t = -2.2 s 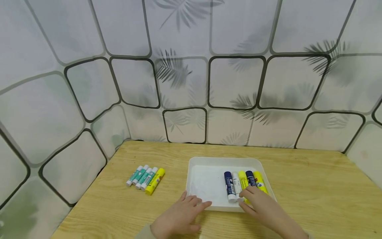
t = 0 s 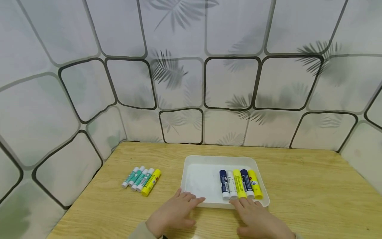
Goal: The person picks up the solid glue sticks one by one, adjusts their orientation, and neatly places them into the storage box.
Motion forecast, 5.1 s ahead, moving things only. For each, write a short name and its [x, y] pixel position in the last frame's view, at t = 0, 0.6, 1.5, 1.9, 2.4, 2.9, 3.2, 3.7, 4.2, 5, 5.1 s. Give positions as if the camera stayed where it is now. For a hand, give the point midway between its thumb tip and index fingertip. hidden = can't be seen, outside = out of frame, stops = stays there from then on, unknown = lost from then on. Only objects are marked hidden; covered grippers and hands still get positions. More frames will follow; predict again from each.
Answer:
yellow glue stick with barcode: [151, 183] [151, 183] [153, 181] [153, 181] [155, 182] [157, 182] stops
left hand: [201, 210] [194, 198] [158, 179] [156, 180] stops
right hand: [233, 217] [233, 216] [239, 214] [247, 214] stops

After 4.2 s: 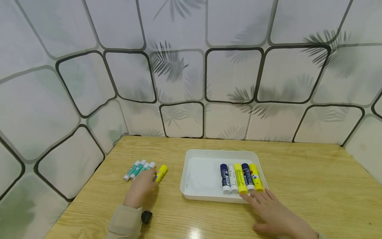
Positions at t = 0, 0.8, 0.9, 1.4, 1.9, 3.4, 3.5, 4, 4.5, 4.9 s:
yellow glue stick with barcode: [159, 177] [159, 176] [159, 174] [160, 165] [161, 158] [204, 163] [205, 165] [210, 174] [211, 178] [212, 180]
left hand: [158, 178] [157, 178] [158, 177] [160, 167] [162, 160] [204, 168] [205, 171] [209, 180] [209, 183] [212, 185]

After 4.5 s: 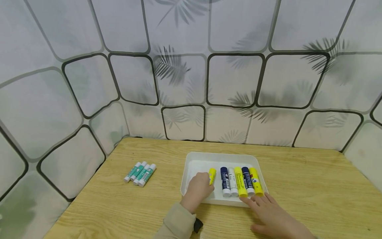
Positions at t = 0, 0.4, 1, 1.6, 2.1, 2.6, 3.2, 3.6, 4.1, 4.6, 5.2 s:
left hand: [210, 185] [212, 187] [218, 191] [219, 192] [218, 191] [218, 191] [216, 182] [212, 173] [193, 169] [173, 168] [153, 168]

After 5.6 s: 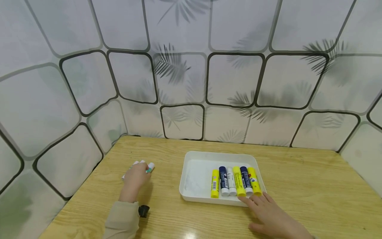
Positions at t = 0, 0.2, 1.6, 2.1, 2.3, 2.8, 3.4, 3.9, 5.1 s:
green and white glue stick: [147, 173] [147, 173] [150, 173] [155, 177] [155, 177] [156, 177] [158, 178] [158, 174] [161, 165]
left hand: [149, 172] [149, 173] [149, 176] [152, 177] [153, 178] [154, 179] [156, 179] [157, 176] [162, 166]

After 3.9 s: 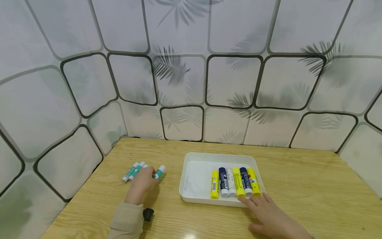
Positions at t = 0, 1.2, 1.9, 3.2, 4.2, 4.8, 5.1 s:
green and white glue stick: [158, 175] [161, 166] [183, 166] [207, 182] [210, 184] [207, 183] [205, 183]
left hand: [157, 177] [162, 167] [183, 168] [207, 185] [208, 186] [207, 185] [205, 184]

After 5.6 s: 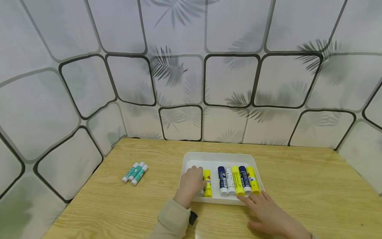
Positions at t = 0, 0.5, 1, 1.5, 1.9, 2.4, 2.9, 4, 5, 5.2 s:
yellow glue stick with barcode: [208, 183] [205, 183] [195, 182] stops
green and white glue stick: [202, 183] hidden hidden hidden hidden hidden [185, 183] stops
left hand: [204, 179] [208, 185] [198, 182] [197, 183] [200, 181] [196, 172] [174, 168] [144, 171] [143, 172] [144, 174]

